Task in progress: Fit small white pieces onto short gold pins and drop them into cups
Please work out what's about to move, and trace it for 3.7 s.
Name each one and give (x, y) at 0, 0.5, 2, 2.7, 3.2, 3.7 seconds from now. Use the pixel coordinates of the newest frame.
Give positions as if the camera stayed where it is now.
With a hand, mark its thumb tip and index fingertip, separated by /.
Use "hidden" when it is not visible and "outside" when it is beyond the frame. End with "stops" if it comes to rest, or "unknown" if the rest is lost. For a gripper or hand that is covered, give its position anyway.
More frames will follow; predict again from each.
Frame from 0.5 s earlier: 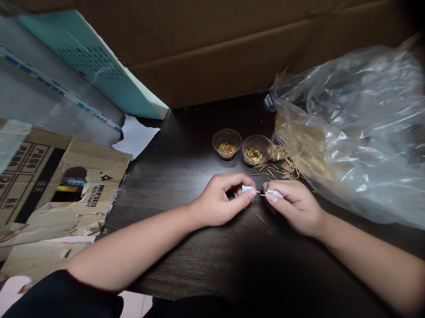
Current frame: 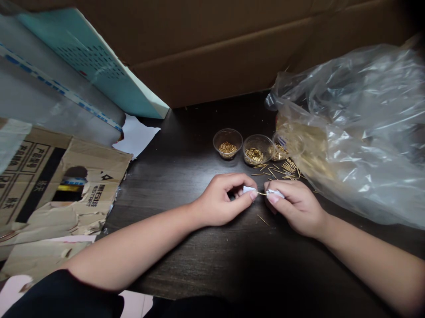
small folded white piece: (275, 193) (275, 193) (273, 198) (269, 200) (269, 193) hidden
right hand: (267, 195)/(277, 212) (268, 195)/(276, 212) (265, 198)/(284, 211) (264, 202)/(282, 213) (271, 194)/(263, 204) (263, 193)/(256, 187)

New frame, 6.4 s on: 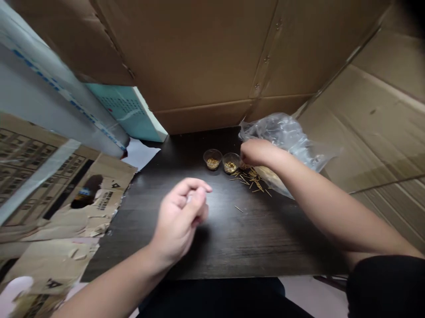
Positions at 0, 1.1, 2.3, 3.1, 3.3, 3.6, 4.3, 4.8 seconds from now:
small folded white piece: hidden (208, 189) (216, 191) hidden hidden hidden hidden (215, 194)
short gold pin: hidden (231, 170) (228, 187) stops
right hand: (249, 160)/(246, 159) (236, 172)/(234, 169) (232, 188)/(231, 186) (228, 190)/(232, 195) (229, 192)/(232, 197) (229, 191)/(228, 192) (230, 193)/(237, 199) (230, 192)/(237, 198)

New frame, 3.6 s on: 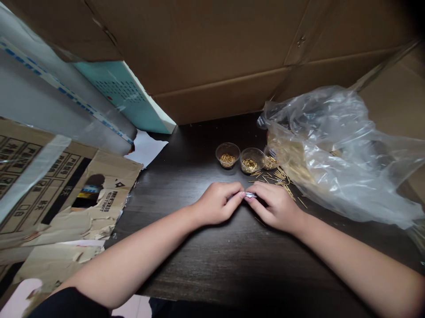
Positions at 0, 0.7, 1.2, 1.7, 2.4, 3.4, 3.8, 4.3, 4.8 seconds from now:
small folded white piece: hidden hidden (229, 201) (229, 202) hidden hidden (235, 189) (233, 190) (244, 188)
small folded white piece: (250, 195) (251, 197) (251, 196) (251, 197) (261, 195) (266, 190) (268, 186) (263, 193) (273, 184)
short gold pin: (245, 193) (247, 195) (247, 195) (247, 196) hidden hidden (260, 183) (255, 189) (265, 180)
left hand: (245, 196)/(241, 204) (245, 197)/(244, 201) (244, 199)/(246, 201) (244, 200)/(247, 203) (252, 158)/(251, 160) (255, 160)/(256, 163) (257, 185)/(254, 186) (256, 187)/(253, 191) (252, 187)/(257, 181)
right hand: (248, 199)/(247, 200) (250, 201)/(259, 210) (250, 201)/(259, 209) (250, 201)/(257, 209) (259, 197)/(266, 209) (265, 192)/(262, 199) (264, 188)/(259, 186) (259, 194)/(252, 188) (266, 186)/(266, 187)

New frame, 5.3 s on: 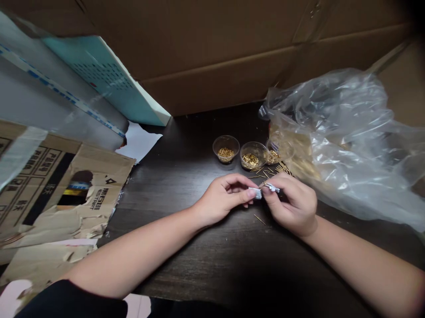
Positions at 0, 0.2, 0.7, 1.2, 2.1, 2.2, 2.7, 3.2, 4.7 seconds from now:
small folded white piece: (273, 188) (273, 188) (273, 184) (272, 184) (267, 189) (267, 189) (267, 189) (262, 190) (263, 182)
short gold pin: (266, 185) (266, 185) (266, 181) (264, 181) (258, 186) (259, 186) (260, 185) (254, 185) (255, 182)
left hand: (259, 195)/(255, 190) (260, 196)/(254, 189) (257, 191)/(249, 182) (256, 191)/(259, 181) (255, 195)/(257, 191) (255, 196)/(256, 192) (254, 197)/(256, 194) (250, 196)/(253, 190) (250, 193)/(252, 192)

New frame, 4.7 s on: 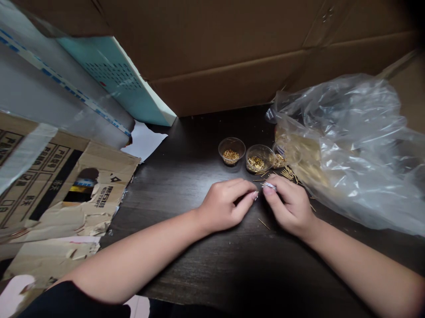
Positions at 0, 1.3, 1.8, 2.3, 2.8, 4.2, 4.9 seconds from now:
small folded white piece: (256, 196) (251, 196) (251, 201) (250, 202) (250, 203) (250, 198) (251, 198)
small folded white piece: (269, 185) (264, 193) (262, 196) (260, 197) (262, 197) (265, 196) (261, 196)
short gold pin: (261, 185) (258, 193) (256, 197) (255, 198) (256, 199) (257, 195) (256, 194)
left hand: (256, 196)/(257, 195) (256, 196)/(257, 197) (253, 199)/(256, 202) (251, 200)/(254, 202) (255, 202)/(255, 204) (254, 196)/(256, 199) (253, 196)/(255, 200)
right hand: (264, 190)/(264, 198) (261, 194)/(272, 209) (258, 197)/(276, 209) (258, 199)/(276, 210) (258, 199)/(274, 211) (261, 197)/(260, 206) (260, 199)/(261, 208)

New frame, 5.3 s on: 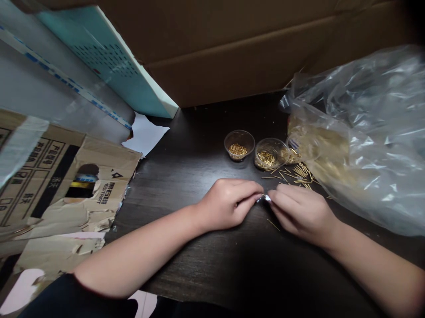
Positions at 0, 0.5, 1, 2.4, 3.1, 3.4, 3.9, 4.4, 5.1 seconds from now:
small folded white piece: (260, 199) (251, 188) (243, 177) hidden (240, 185) (241, 185) (243, 185) (256, 183) (263, 188)
small folded white piece: (268, 198) (268, 199) (276, 192) (269, 193) (271, 187) (269, 187) (280, 186) (286, 186) (283, 187)
short gold pin: (264, 195) (266, 193) (269, 191) (261, 191) (263, 180) (265, 181) (269, 181) (273, 180) (273, 183)
left hand: (262, 198)/(264, 199) (260, 200)/(266, 200) (252, 175)/(251, 179) (252, 140)/(249, 141) (270, 183)/(264, 182) (267, 178)/(264, 182) (268, 182)/(265, 187) (267, 183)/(263, 182) (271, 186)/(261, 182)
right hand: (271, 202)/(269, 208) (268, 202)/(271, 212) (274, 196)/(275, 205) (268, 196)/(261, 195) (273, 192)/(261, 180) (273, 191)/(264, 177) (276, 189)/(267, 183) (278, 187)/(274, 185) (276, 189)/(272, 187)

